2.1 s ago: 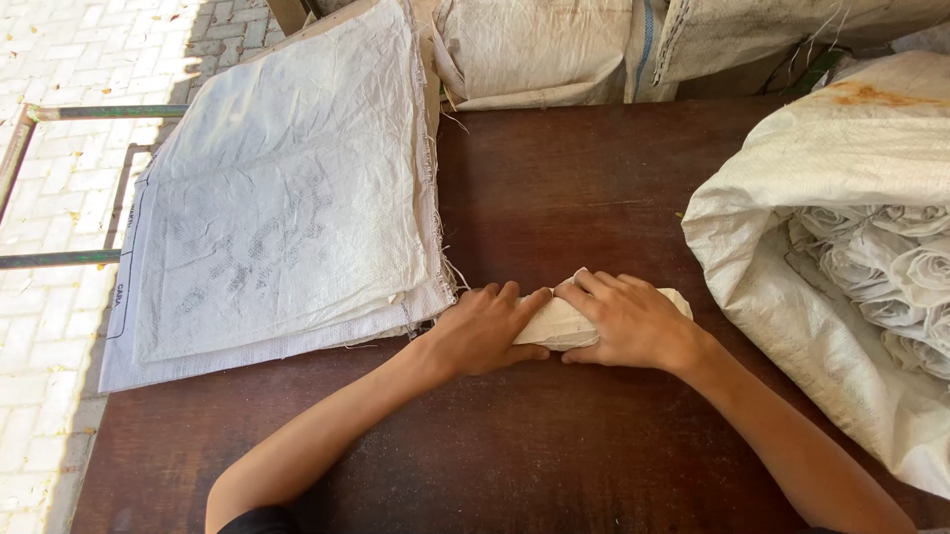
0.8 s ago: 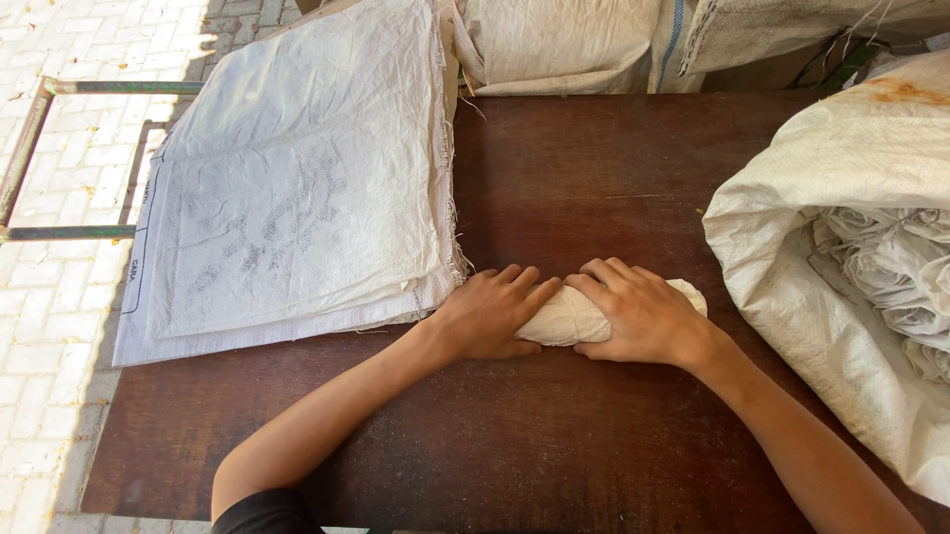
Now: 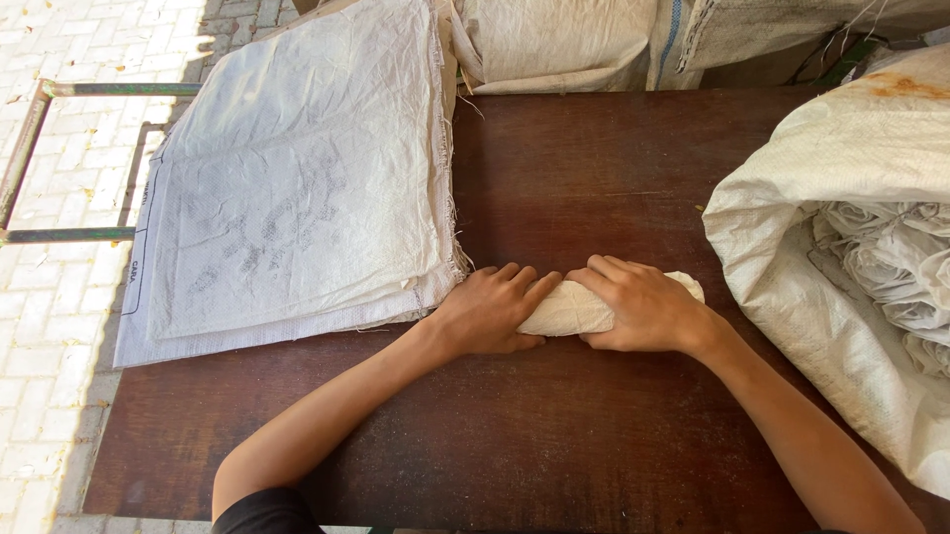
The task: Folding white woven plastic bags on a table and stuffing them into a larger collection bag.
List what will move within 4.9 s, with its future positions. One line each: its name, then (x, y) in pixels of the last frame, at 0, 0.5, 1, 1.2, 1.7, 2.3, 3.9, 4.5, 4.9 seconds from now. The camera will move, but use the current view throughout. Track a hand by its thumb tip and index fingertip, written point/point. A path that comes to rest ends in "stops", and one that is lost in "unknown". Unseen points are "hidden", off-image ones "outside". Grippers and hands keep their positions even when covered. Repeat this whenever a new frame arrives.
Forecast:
rolled white woven bag: (579, 307) (584, 300) (582, 300) (579, 307) (577, 319) (582, 314) outside hidden hidden
large rust-stained white sack: (858, 252) (858, 252) (858, 252) (858, 252) (858, 252) (858, 252) hidden outside outside
left hand: (543, 345)/(553, 269) (534, 311)/(565, 274) (526, 313)/(559, 269) (527, 349)/(555, 270) (508, 349)/(522, 299) (504, 320)/(535, 285) unknown
right hand: (588, 341)/(569, 270) (592, 334)/(572, 285) (584, 335)/(573, 274) (584, 342)/(569, 271) (587, 351)/(572, 283) (590, 342)/(590, 296) outside outside outside

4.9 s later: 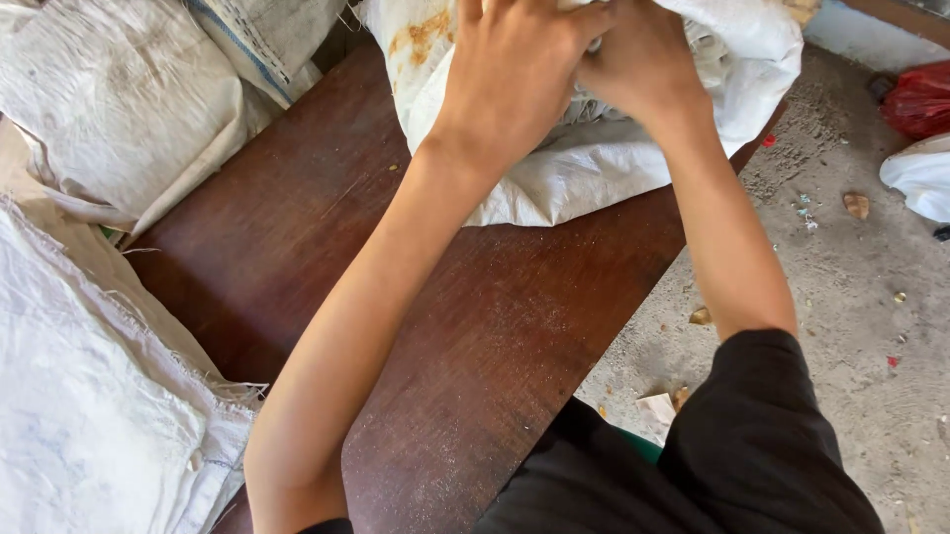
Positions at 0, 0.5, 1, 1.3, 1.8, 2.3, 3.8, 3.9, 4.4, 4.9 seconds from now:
plain white woven bag: (82, 398) (82, 398) (82, 398) (82, 398) (82, 398) (112, 395) (360, 356) (366, 348) (358, 365) (350, 354)
large rust-stained white sack: (582, 82) (577, 76) (566, 82) (552, 78) (418, 133) stops
left hand: (553, 47)/(612, 5) (507, 36)/outside (419, 37)/outside (458, 68)/(503, 32) (365, 348)/(365, 316) (216, 488)/(161, 472) outside/(116, 499) outside/(143, 483) outside/(168, 502) (158, 511)/(156, 503)
right hand: (578, 58)/(586, 32) (552, 47)/(556, 25) (578, 25)/(576, 7) (536, 69)/(535, 34) (327, 321)/(304, 315) (179, 399)/(172, 383) (422, 301)/(365, 286) (403, 293)/(355, 283) (417, 345)/(331, 349) (378, 318)/(368, 317)

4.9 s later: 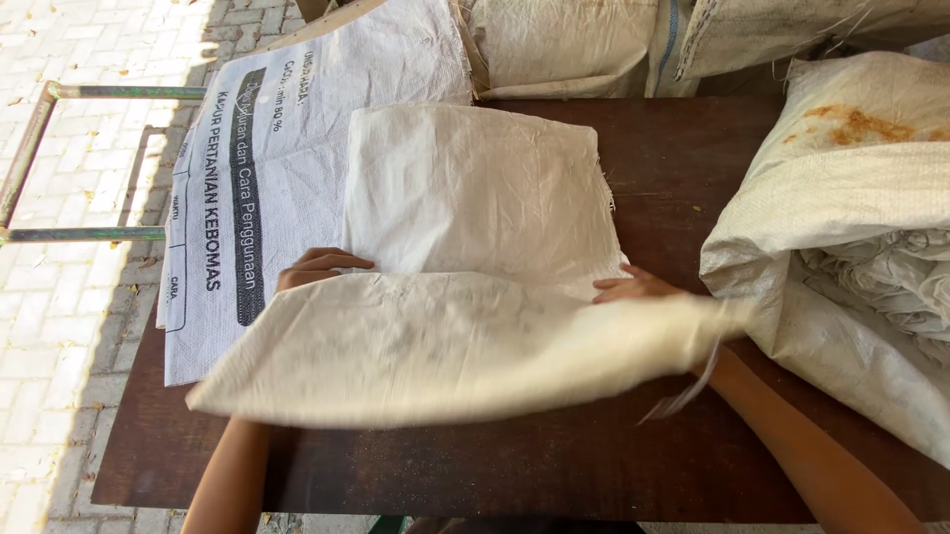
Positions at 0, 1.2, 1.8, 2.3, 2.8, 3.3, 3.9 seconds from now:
plain white woven bag: (475, 289) (498, 232) (500, 242) (563, 268) (593, 256) (586, 255) (575, 232)
left hand: (362, 284)/(359, 276) (376, 264)/(337, 301) (386, 254)/(370, 196) (527, 117)/(522, 69) (579, 312)/(579, 250) (513, 306)/(500, 249) (532, 374)/(548, 318)
right hand: (610, 309)/(599, 300) (626, 269)/(622, 250) (599, 327)/(596, 293) (607, 329)/(595, 278) (639, 284)/(634, 248) (635, 284)/(630, 250) (612, 359)/(602, 319)

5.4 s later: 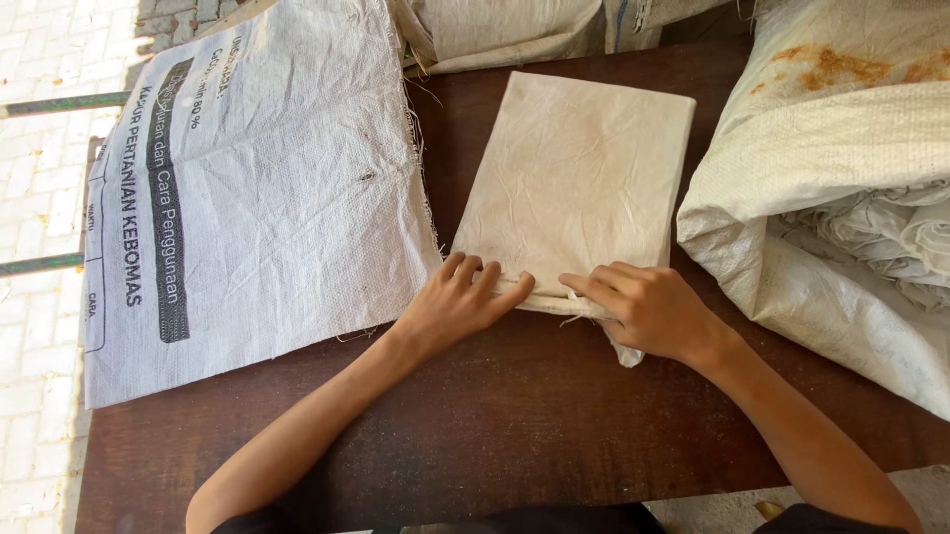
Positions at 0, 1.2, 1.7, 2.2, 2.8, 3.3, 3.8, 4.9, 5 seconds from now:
plain white woven bag: (576, 208) (587, 216) (577, 228) (564, 218) (559, 217) (558, 218) (560, 227) (570, 227) (573, 222)
left hand: (487, 285)/(529, 273) (524, 331)/(568, 283) (511, 299)/(541, 272) (535, 314)/(531, 276) (541, 311)/(533, 257) (540, 303)/(537, 255) (546, 305)/(509, 278) (539, 298)/(520, 237) (534, 287)/(514, 220)
right hand: (592, 310)/(566, 277) (583, 317)/(589, 304) (618, 351)/(577, 275) (590, 320)/(587, 281) (572, 310)/(581, 279) (587, 285)/(593, 278) (571, 323)/(596, 263) (569, 298)/(583, 244) (578, 289)/(592, 238)

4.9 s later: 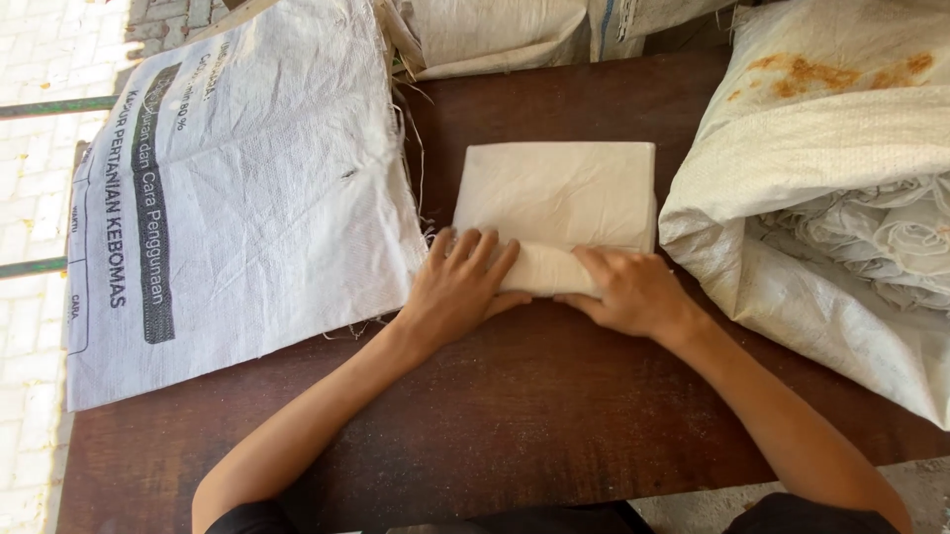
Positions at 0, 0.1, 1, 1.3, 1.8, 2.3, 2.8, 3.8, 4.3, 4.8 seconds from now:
plain white woven bag: (555, 230) (557, 225) (536, 239) (546, 229) (546, 247) (556, 286) (553, 282) (561, 293) (562, 301) (558, 304)
left hand: (526, 300)/(506, 241) (521, 289)/(500, 224) (415, 305)/(461, 213) (460, 316)/(520, 254) (524, 302)/(492, 269) (543, 350)/(525, 271) (537, 341)/(524, 263) (542, 334)/(516, 268) (550, 338)/(496, 294) (554, 343)/(493, 294)
right hand: (555, 300)/(568, 247) (564, 291)/(577, 241) (560, 318)/(564, 252) (559, 305)/(575, 246) (552, 319)/(557, 256) (554, 293)/(562, 280) (544, 342)/(544, 265) (554, 335)/(554, 257) (552, 337)/(559, 278) (555, 342)/(573, 277)

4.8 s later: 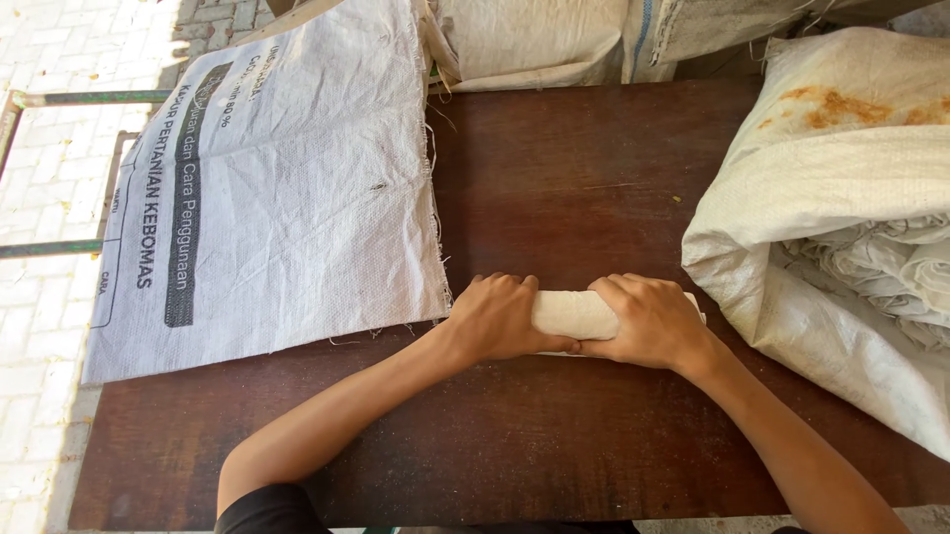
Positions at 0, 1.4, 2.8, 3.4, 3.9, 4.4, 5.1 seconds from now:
plain white woven bag: (579, 319) (881, 420) hidden hidden hidden hidden hidden
large rust-stained white sack: (840, 230) outside outside outside outside outside outside
left hand: (573, 357)/(515, 304) (843, 164)/(859, 164) (846, 228)/outside (817, 178)/(930, 159) (807, 133)/(906, 134) (838, 153)/(915, 149) (829, 195)/(943, 195)
right hand: (573, 357)/(595, 294) (915, 532)/(949, 487) (873, 227)/(912, 206) (842, 181)/(853, 161) (896, 217)/outside outside (745, 286)/(811, 243)

